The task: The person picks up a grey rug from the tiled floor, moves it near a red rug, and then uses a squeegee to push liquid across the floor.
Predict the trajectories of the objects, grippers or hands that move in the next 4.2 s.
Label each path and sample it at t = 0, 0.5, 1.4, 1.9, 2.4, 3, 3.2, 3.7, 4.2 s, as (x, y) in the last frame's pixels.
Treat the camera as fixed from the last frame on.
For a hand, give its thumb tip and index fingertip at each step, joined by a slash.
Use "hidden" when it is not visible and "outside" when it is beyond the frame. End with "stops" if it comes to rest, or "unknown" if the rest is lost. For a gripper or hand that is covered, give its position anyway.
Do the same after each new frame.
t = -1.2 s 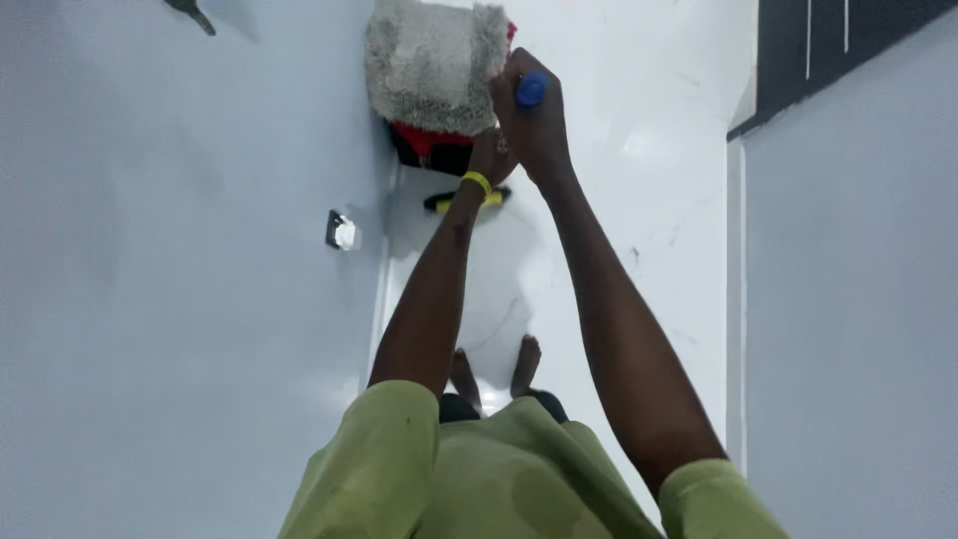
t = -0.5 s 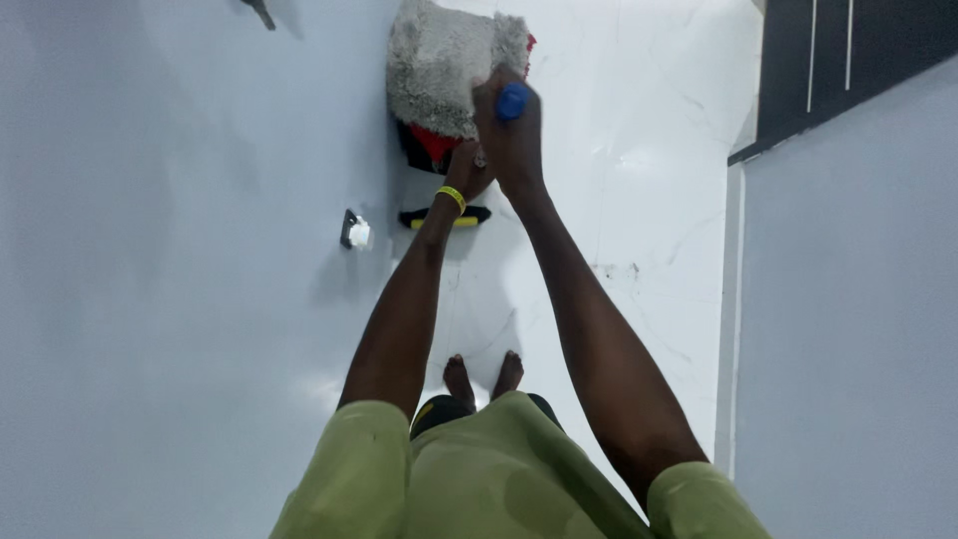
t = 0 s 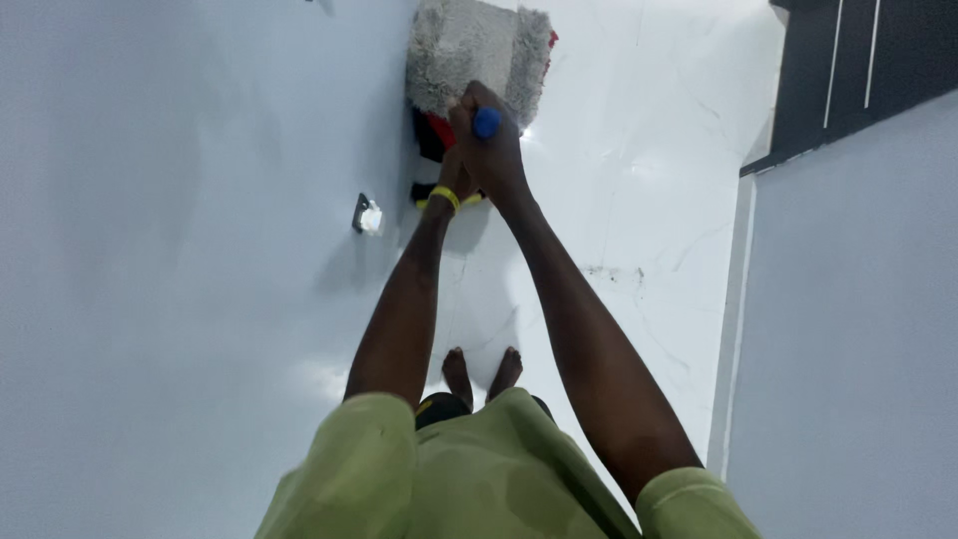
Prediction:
squeegee with blue floral handle and yellow-black head: (467, 159) (487, 147) (504, 174) (518, 180) (453, 203) (363, 229) (343, 241) (328, 238) (328, 238)
left hand: (503, 148)/(489, 148) (512, 136)/(499, 141) (519, 169)/(507, 176) (515, 164)/(511, 170) (427, 152)/(434, 161) (359, 193)/(340, 194) (346, 211)/(316, 201) (389, 177)/(389, 178) (537, 128)/(530, 126)
right hand: (454, 102)/(469, 117) (485, 88)/(497, 109) (495, 82)/(500, 102) (499, 100)/(503, 108) (441, 173)/(429, 153) (336, 176)/(320, 154) (327, 193)/(307, 171) (429, 166)/(425, 150) (590, 128)/(595, 108)

